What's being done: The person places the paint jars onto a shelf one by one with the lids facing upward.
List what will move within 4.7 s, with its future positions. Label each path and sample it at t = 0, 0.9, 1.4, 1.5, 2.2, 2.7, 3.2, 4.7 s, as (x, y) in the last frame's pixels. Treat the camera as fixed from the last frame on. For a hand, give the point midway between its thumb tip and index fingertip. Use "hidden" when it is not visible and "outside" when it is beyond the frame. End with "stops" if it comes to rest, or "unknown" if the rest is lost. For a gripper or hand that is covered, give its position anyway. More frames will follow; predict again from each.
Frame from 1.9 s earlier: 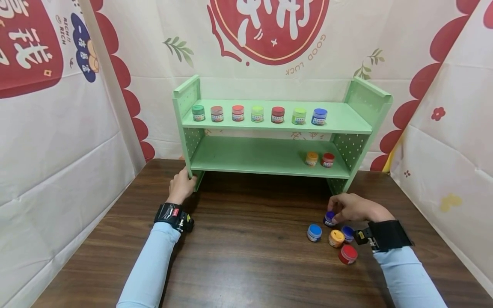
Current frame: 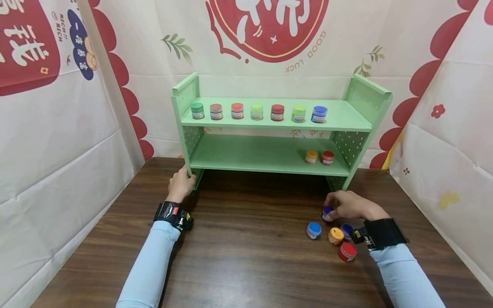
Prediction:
dark purple paint jar: (328, 214) (328, 211) (328, 205) (326, 204) (311, 186) (297, 157) stops
right hand: (334, 213) (335, 209) (334, 202) (332, 202) (318, 183) (303, 155) (298, 156) (332, 191)

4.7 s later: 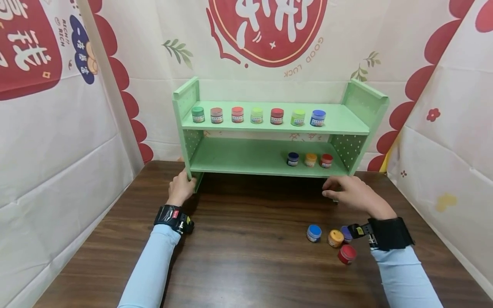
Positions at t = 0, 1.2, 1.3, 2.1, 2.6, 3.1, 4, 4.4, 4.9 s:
light blue paint jar: (313, 233) (313, 233) (312, 233) (310, 223) (309, 221) (309, 220) (308, 217) (304, 215) (289, 186)
right hand: (331, 193) (322, 230) (322, 230) (318, 222) (316, 221) (316, 221) (316, 215) (311, 212) (296, 184)

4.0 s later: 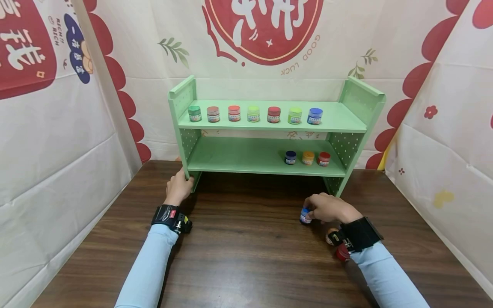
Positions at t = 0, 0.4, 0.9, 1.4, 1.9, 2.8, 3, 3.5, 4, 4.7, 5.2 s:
light blue paint jar: (306, 216) (302, 213) (287, 184) (277, 159) (274, 156) stops
royal blue paint jar: (343, 231) (343, 231) (343, 231) (343, 231) (343, 231) (343, 231) (343, 231) (343, 231) (343, 231) (328, 214) (318, 212)
right hand: (313, 213) (308, 210) (294, 182) (282, 157) (282, 156) (296, 164) (304, 181) (325, 205) (348, 223) (337, 210) (325, 208)

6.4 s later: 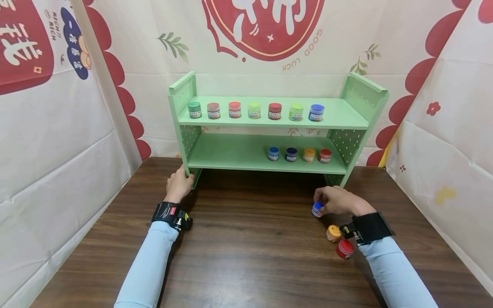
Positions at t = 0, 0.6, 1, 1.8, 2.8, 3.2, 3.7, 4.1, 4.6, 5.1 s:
royal blue paint jar: (317, 209) (317, 208) (318, 207) (319, 208) (315, 207) (303, 190) (272, 160) (266, 152) (261, 151) (256, 153)
right hand: (324, 208) (325, 205) (326, 204) (327, 204) (323, 203) (311, 187) (281, 158) (272, 149) (268, 148) (264, 151)

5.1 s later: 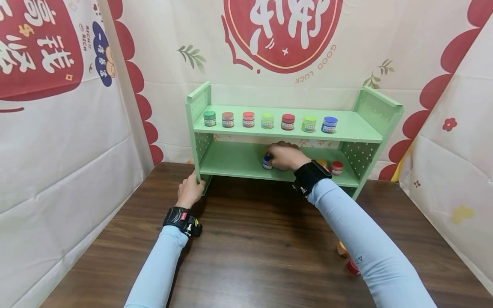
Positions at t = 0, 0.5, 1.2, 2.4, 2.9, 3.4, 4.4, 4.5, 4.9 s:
orange paint jar: (342, 249) (342, 249) (342, 249) (340, 235) (339, 235) (335, 229) (333, 223) (333, 224) (325, 222)
right hand: (275, 159) (275, 156) (328, 194) (349, 232) (348, 235) (342, 229) (341, 223) (342, 223) (331, 219)

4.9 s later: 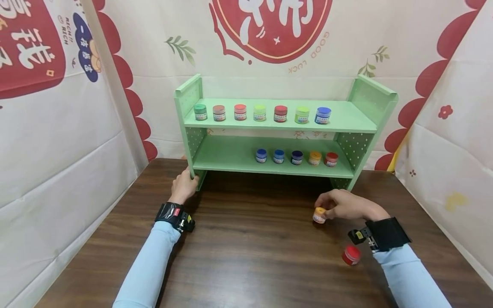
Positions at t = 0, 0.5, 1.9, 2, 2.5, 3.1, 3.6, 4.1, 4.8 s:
orange paint jar: (320, 215) (269, 170) (247, 153) stops
right hand: (326, 212) (277, 168) (252, 154) (251, 154) (251, 153) (264, 148) (294, 166) (328, 219) (354, 243)

